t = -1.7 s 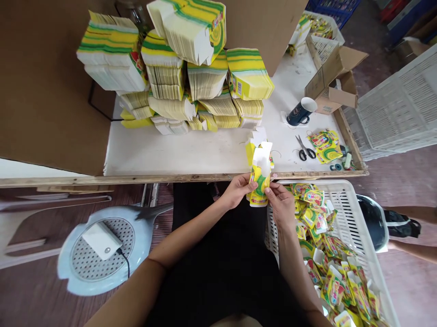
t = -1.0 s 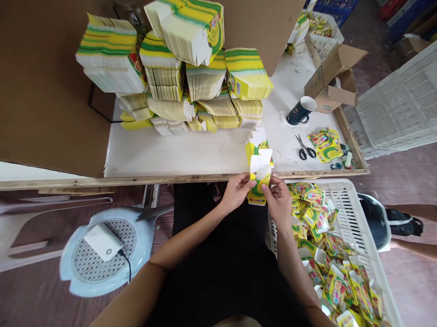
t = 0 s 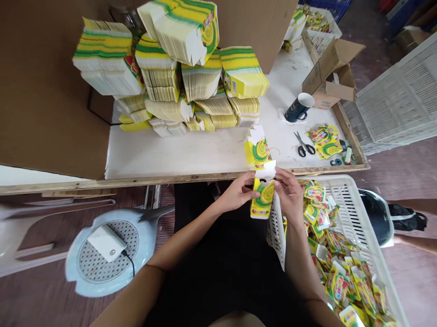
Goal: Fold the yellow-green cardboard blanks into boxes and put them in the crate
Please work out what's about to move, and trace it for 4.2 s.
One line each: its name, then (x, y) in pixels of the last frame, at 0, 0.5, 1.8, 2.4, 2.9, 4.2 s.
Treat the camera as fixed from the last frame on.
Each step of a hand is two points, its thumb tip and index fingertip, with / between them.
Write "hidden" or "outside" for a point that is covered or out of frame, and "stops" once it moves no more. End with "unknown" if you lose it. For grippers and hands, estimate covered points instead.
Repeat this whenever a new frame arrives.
yellow-green cardboard box blank: (263, 193) (262, 191) (274, 191) hidden hidden hidden
yellow-green cardboard box blank: (257, 149) (257, 149) (257, 149) (271, 164) (251, 176) (262, 195)
left hand: (264, 194)/(262, 173) (261, 191)/(268, 176) (271, 190)/(277, 179) (264, 184)/(272, 179) (245, 183)/(258, 180) (263, 194)/(264, 173)
right hand: (277, 181)/(275, 171) (270, 186)/(267, 176) (284, 182)/(290, 179) (280, 173)/(281, 173) (257, 184)/(260, 180) (274, 181)/(273, 174)

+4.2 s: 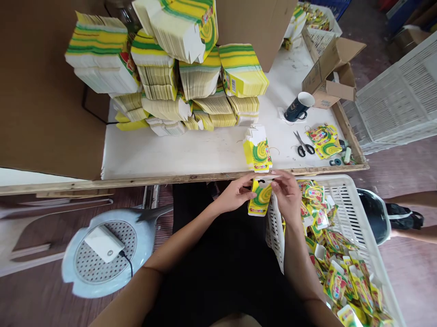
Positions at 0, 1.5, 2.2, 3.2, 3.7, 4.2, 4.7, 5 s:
yellow-green cardboard box blank: (258, 151) (277, 168) (257, 176) (263, 197) (263, 195) (301, 186) hidden hidden
yellow-green cardboard box blank: hidden hidden hidden (256, 150) (256, 150) (256, 150) (278, 165) (258, 176)
left hand: (261, 195)/(263, 174) (267, 196)/(277, 193) (256, 180)/(263, 180) (265, 199)/(266, 177) (268, 197)/(268, 176) (270, 185)/(269, 163) (265, 194)/(271, 181) (255, 185)/(269, 179)
right hand: (273, 182)/(272, 174) (282, 178)/(282, 177) (263, 185)/(264, 183) (277, 186)/(270, 179) (264, 188)/(271, 179) (293, 186)/(302, 180) (278, 181)/(283, 177) (264, 186)/(266, 181)

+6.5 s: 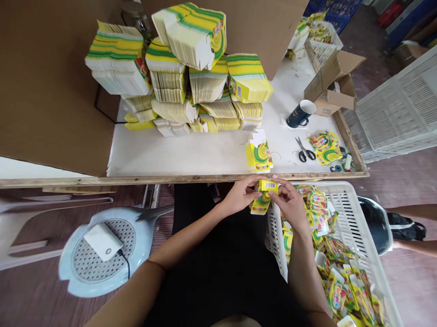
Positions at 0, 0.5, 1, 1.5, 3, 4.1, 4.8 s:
yellow-green cardboard box blank: (264, 196) (268, 199) (307, 190) hidden hidden hidden hidden
yellow-green cardboard box blank: (259, 152) (259, 152) (259, 152) (272, 167) (262, 177) (262, 192) hidden
left hand: (264, 194)/(269, 180) (272, 198)/(272, 182) (262, 172)/(265, 166) (268, 190)/(273, 184) (264, 182)/(254, 163) (264, 193)/(270, 178) (262, 174)/(269, 165)
right hand: (270, 191)/(272, 180) (276, 186)/(276, 181) (299, 189)/(301, 189) (273, 178)/(279, 176) (265, 184)/(271, 179) (263, 189)/(268, 178) (300, 189)/(300, 183)

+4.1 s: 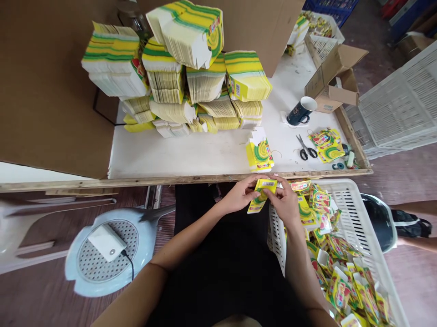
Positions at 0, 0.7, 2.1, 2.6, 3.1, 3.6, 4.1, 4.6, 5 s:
yellow-green cardboard box blank: (260, 150) (259, 152) (255, 175) (261, 184) (260, 196) (259, 193) (291, 194) hidden hidden
left hand: (265, 194)/(270, 178) (262, 174)/(269, 165) (254, 177)/(260, 175) (259, 190)/(259, 172) (261, 193)/(263, 178) (260, 192)/(265, 176) (265, 183)/(270, 169) (255, 175)/(264, 162) (255, 176)/(263, 167)
right hand: (264, 190)/(269, 178) (301, 189)/(300, 182) (259, 187)/(259, 186) (265, 186)/(268, 173) (276, 183)/(266, 181) (262, 187)/(267, 178) (288, 189)/(289, 184) (293, 212)/(294, 222) (292, 207)/(300, 203)

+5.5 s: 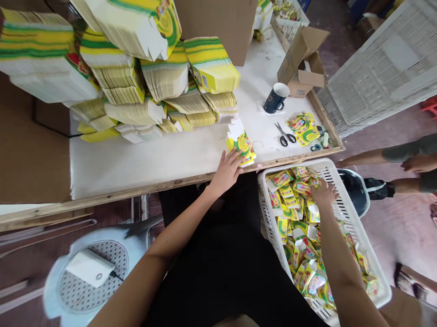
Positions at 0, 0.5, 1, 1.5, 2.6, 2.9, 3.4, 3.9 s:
yellow-green cardboard box blank: (240, 143) (241, 144) (244, 165) (244, 173) (250, 192) (250, 188) (251, 192) (288, 193)
left hand: (239, 168)/(247, 158) (238, 163)/(247, 157) (236, 176)/(239, 159) (241, 182)/(251, 173) (250, 194)/(249, 171) (248, 189)/(252, 171) (253, 192)/(254, 173) (257, 179)/(260, 162)
right hand: (312, 184)/(321, 181) (284, 180)/(282, 181) (253, 174)/(257, 170) (249, 180)/(249, 177) unknown

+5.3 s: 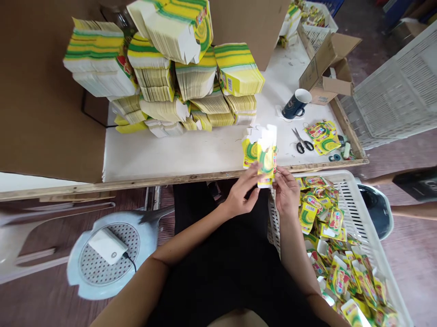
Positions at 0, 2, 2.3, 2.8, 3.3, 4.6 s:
yellow-green cardboard box blank: (266, 160) (272, 202) (269, 197) (276, 200) hidden hidden
yellow-green cardboard box blank: hidden (255, 150) (255, 150) (255, 150) (257, 148) (276, 187)
left hand: (258, 188)/(265, 172) (271, 199)/(272, 178) (268, 196)/(274, 181) (278, 199)/(280, 182) (256, 168)/(262, 161) (272, 190)/(281, 184)

